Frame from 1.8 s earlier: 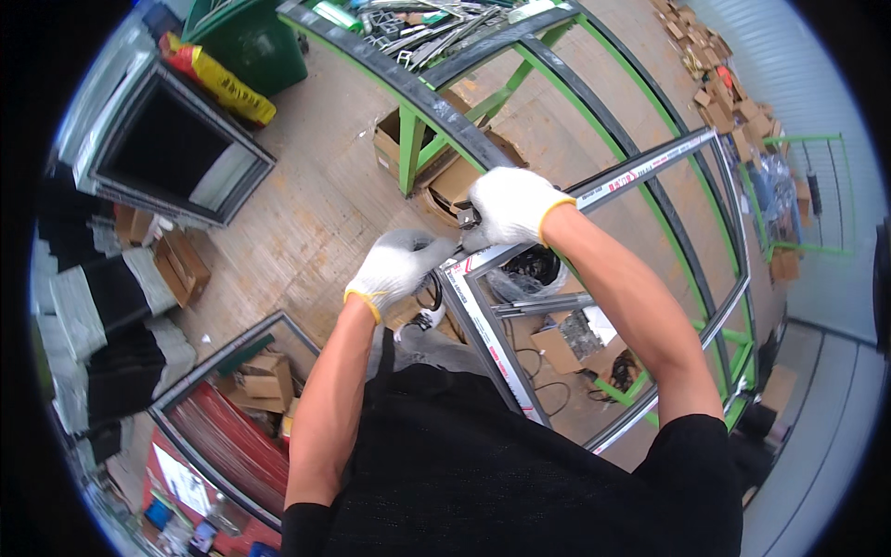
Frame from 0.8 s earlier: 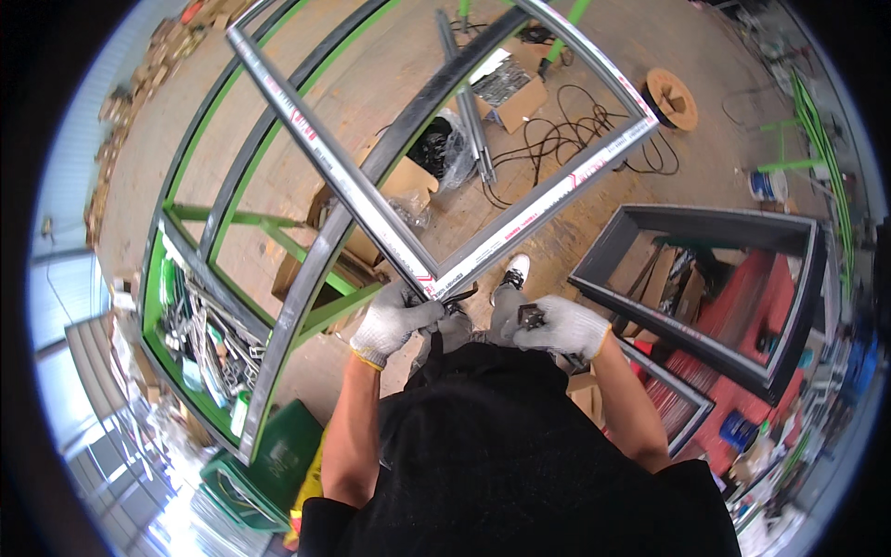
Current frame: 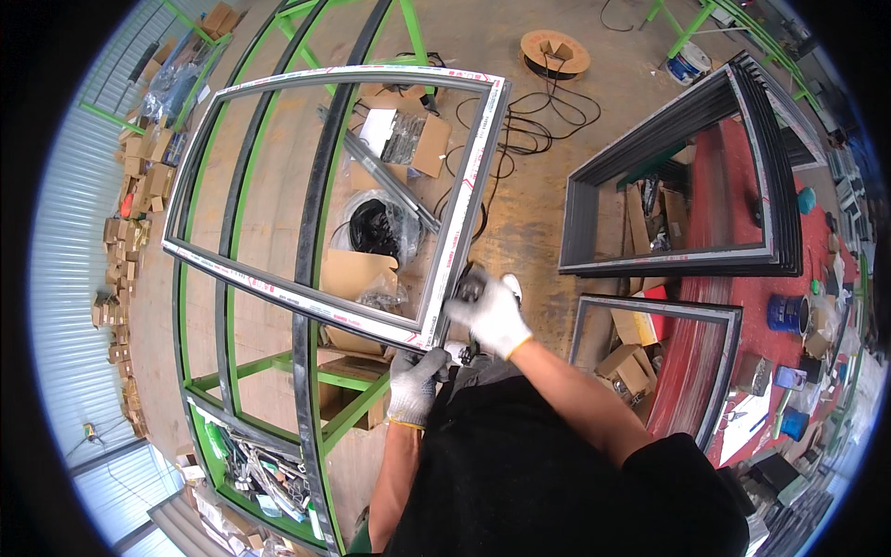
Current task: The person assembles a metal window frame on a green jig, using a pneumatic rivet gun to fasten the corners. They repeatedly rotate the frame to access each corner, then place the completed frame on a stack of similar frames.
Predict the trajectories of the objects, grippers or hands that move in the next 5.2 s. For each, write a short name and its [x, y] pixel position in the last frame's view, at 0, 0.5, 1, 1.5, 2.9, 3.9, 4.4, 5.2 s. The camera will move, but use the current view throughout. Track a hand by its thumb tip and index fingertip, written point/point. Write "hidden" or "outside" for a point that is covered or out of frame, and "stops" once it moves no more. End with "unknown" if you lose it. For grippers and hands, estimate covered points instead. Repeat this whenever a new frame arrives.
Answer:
metal window frame with printed tape: [337, 195] [324, 207] [322, 200] [323, 202] [291, 253] [282, 256] [267, 281] [268, 236]
yellow-handled cutting pliers: [469, 290] [521, 151] [528, 153] [515, 166] [503, 287] [509, 272] [383, 222] [426, 278]
black rubber seal strip: [448, 320] [462, 250] [460, 246] [456, 252] [486, 309] [490, 303] [466, 320] [401, 349]
left hand: [439, 352]/[439, 350] [403, 396]/[404, 392] [403, 394]/[405, 390] [400, 398]/[401, 392] [466, 320]/[476, 314] [456, 313]/[464, 308] [448, 399]/[448, 389] [362, 397]/[371, 384]
right hand: [453, 306]/[461, 278] [503, 137]/[510, 132] [512, 123]/[512, 133] [501, 141]/[505, 144] [517, 301]/[496, 298] [527, 291]/[520, 289] [387, 229]/[351, 224] [423, 300]/[409, 302]

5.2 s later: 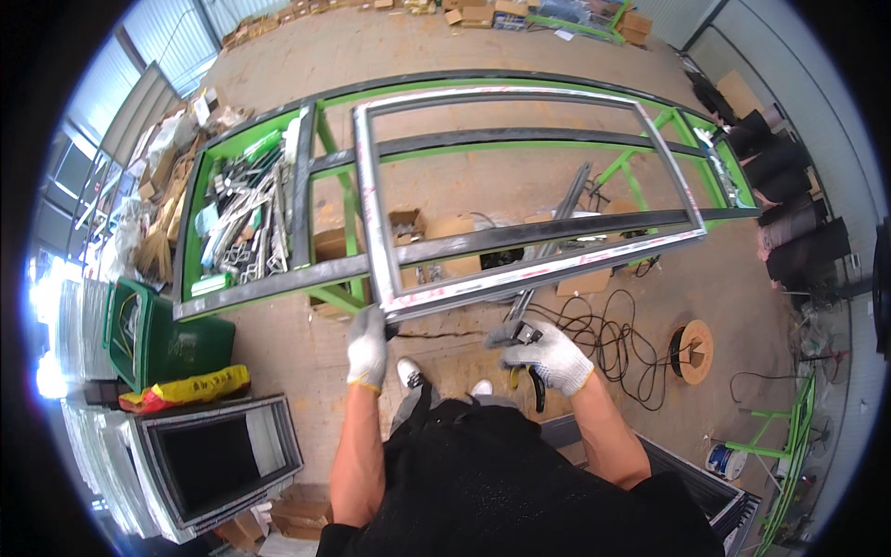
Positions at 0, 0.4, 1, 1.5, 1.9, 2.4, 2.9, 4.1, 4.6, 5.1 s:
yellow-handled cutting pliers: [525, 351] [483, 384] [435, 341] [433, 341] [432, 342] [440, 308] [383, 310] [395, 314] [394, 313] [399, 300]
black rubber seal strip: [432, 334] [441, 347] [406, 335] [406, 335] [407, 336] [421, 341] [414, 331] [417, 312] [412, 314] [443, 324]
left hand: [373, 309]/[384, 312] [406, 332]/[419, 328] [401, 344]/[401, 334] [398, 344]/[398, 336] [400, 335]/[408, 329] [419, 349]/[423, 345] [424, 334]/[421, 338] [414, 309]/[425, 321] [411, 313]/[427, 317] [422, 320]/[422, 319]
right hand: [507, 355]/[497, 340] [476, 406]/[466, 379] [454, 350]/[437, 331] [451, 350]/[433, 330] [449, 351]/[440, 344] [456, 325]/[424, 306] [397, 302]/[386, 300] [396, 297]/[393, 295] [399, 301]/[395, 299] [405, 287]/[399, 288]

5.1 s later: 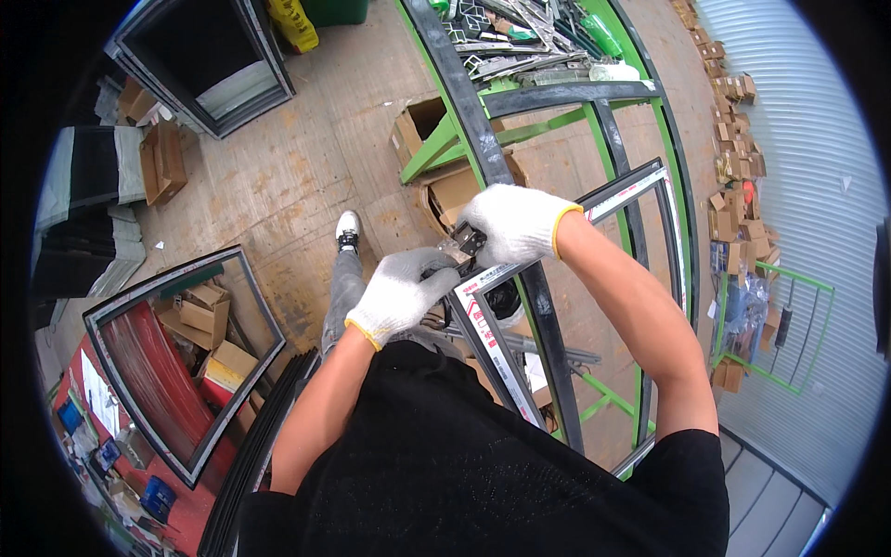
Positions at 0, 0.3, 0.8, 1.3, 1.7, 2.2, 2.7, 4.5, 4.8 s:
metal window frame with printed tape: [592, 327] [588, 326] [587, 315] [609, 326] [590, 348] [573, 354] [575, 346] [561, 328] [557, 319]
yellow-handled cutting pliers: [466, 241] [466, 241] [462, 237] [560, 350] [414, 376] [445, 493] hidden [441, 384] [436, 375]
black rubber seal strip: [447, 299] [444, 300] [444, 303] [425, 293] [430, 309] [437, 388] [415, 418] [441, 333] [432, 319]
left hand: [449, 276]/[445, 269] [446, 272]/[443, 270] [459, 263]/[444, 269] [444, 268]/[436, 266] [421, 275]/[427, 267] [413, 236]/[419, 233] [408, 237]/[411, 230] [390, 241]/[396, 237] [405, 218]/[404, 232]
right hand: [487, 249]/[480, 236] [490, 247]/[488, 234] [485, 249]/[490, 239] [547, 350]/[553, 329] [396, 364]/[401, 358] [465, 515]/[468, 507] unknown

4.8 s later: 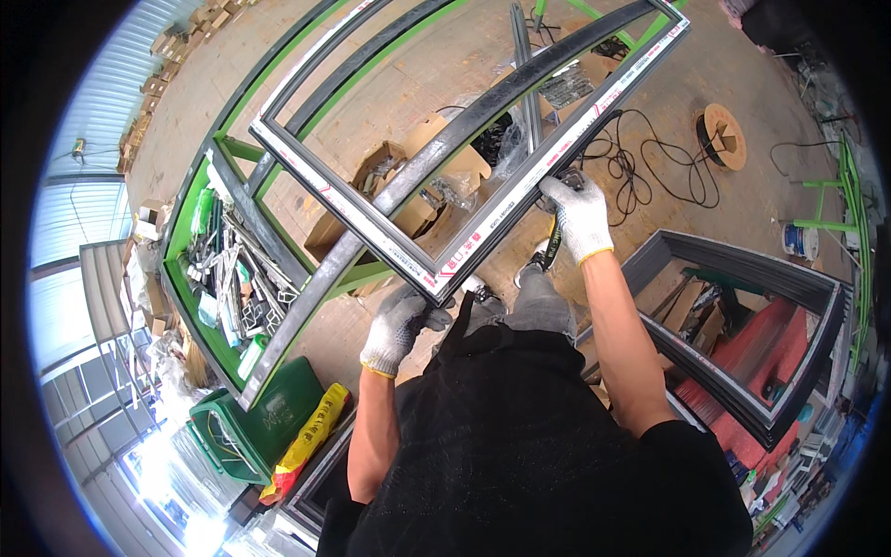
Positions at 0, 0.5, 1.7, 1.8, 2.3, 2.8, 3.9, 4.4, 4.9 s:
metal window frame with printed tape: [459, 111] [462, 95] [519, 64] [521, 61] [523, 71] [528, 71] [455, 84] [496, 52] [533, 50]
yellow-handled cutting pliers: [560, 216] [516, 239] [674, 113] [665, 122] [638, 155] [661, 150] [651, 141] [610, 231] [609, 264]
black rubber seal strip: [501, 240] [489, 244] [598, 144] [599, 145] [629, 139] [636, 138] [581, 188] [566, 268] [519, 252]
left hand: [419, 300]/[435, 287] [393, 242]/[389, 226] [479, 252]/[463, 234] [479, 252]/[462, 235] [601, 156]/[570, 144] [600, 162]/[572, 149] [457, 240]/[478, 245] [514, 204]/[515, 214] [466, 214]/[475, 225]
right hand: [544, 181]/[546, 180] [496, 235]/[508, 226] [667, 91]/[668, 95] [659, 98]/[659, 102] [630, 134]/[632, 139] [657, 122]/[652, 133] [658, 151]/[641, 135] [601, 246]/[589, 219] [591, 287]/[577, 260]

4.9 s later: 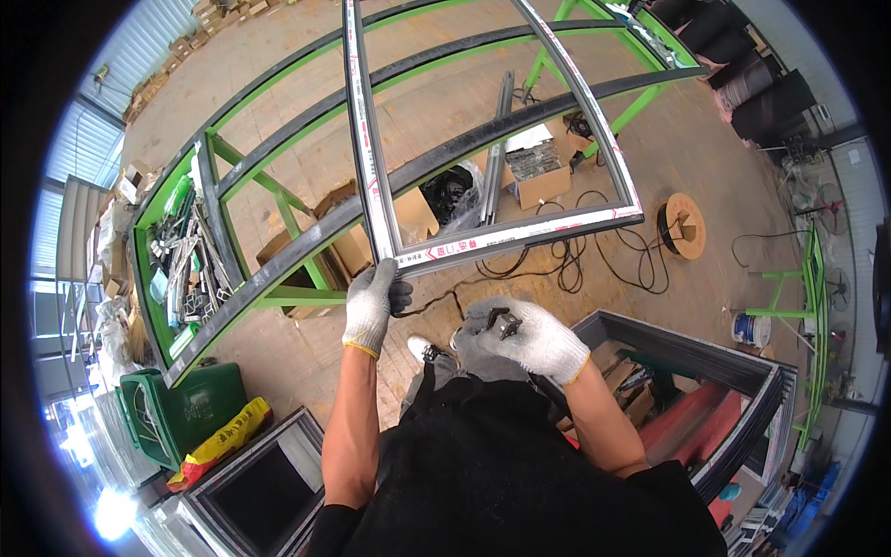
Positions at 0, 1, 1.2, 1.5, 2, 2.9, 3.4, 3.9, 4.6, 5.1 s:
yellow-handled cutting pliers: [504, 324] [444, 350] [440, 355] [483, 374] [453, 307] [425, 301] [435, 310] [388, 236] [377, 281] [387, 284]
black rubber seal strip: [429, 302] [392, 306] [392, 306] [392, 306] [394, 301] [379, 293] [387, 294] [395, 292] [396, 301] [399, 289]
left hand: [387, 258]/[397, 271] [433, 367]/[435, 356] [421, 361]/[426, 355] [378, 310]/[371, 294] [392, 302]/[402, 295] [390, 307]/[391, 296] [394, 291]/[398, 291] [419, 305]/[420, 309] [412, 295]/[418, 295] [412, 280]/[420, 283]
right hand: [481, 343]/[474, 316] [448, 364]/[423, 297] [448, 361]/[426, 302] [468, 383]/[462, 361] [479, 326]/[452, 296] [455, 308]/[428, 290] [453, 324]/[447, 317] [400, 263]/[378, 239] [392, 274]/[381, 277] [394, 262]/[385, 264]

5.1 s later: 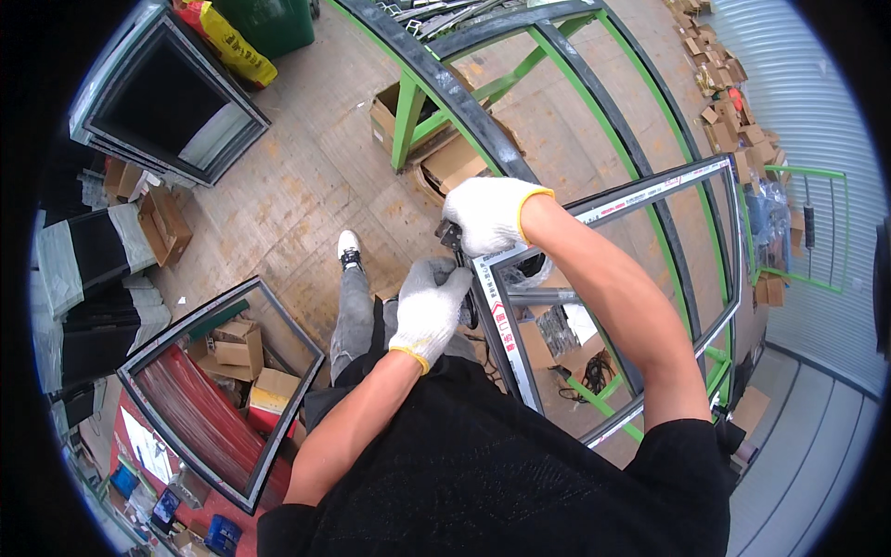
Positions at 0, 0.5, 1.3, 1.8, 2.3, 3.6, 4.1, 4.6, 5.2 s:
metal window frame with printed tape: [626, 306] [626, 306] [625, 297] [622, 301] [613, 316] [604, 310] [600, 305] [579, 306] [579, 306]
yellow-handled cutting pliers: [450, 234] [446, 233] [481, 219] [491, 223] [461, 378] [486, 413] [449, 370] [375, 394] [430, 390]
black rubber seal strip: [461, 265] [457, 259] [459, 281] [451, 272] [442, 290] [471, 367] [454, 335] [465, 366] [468, 370]
left hand: [462, 267]/[454, 271] [456, 256]/[454, 267] [475, 250]/[467, 243] [462, 246]/[452, 252] [432, 270]/[431, 267] [426, 290]/[426, 287] [421, 251]/[422, 249] [383, 235]/[402, 236] [471, 346]/[481, 361]
right hand: [478, 243]/[471, 228] [473, 241]/[468, 226] [504, 238]/[504, 220] [508, 241]/[504, 225] [436, 375]/[437, 363] [497, 406]/[502, 420] [484, 377]/[483, 379] [398, 383]/[401, 365] [408, 395]/[435, 387]

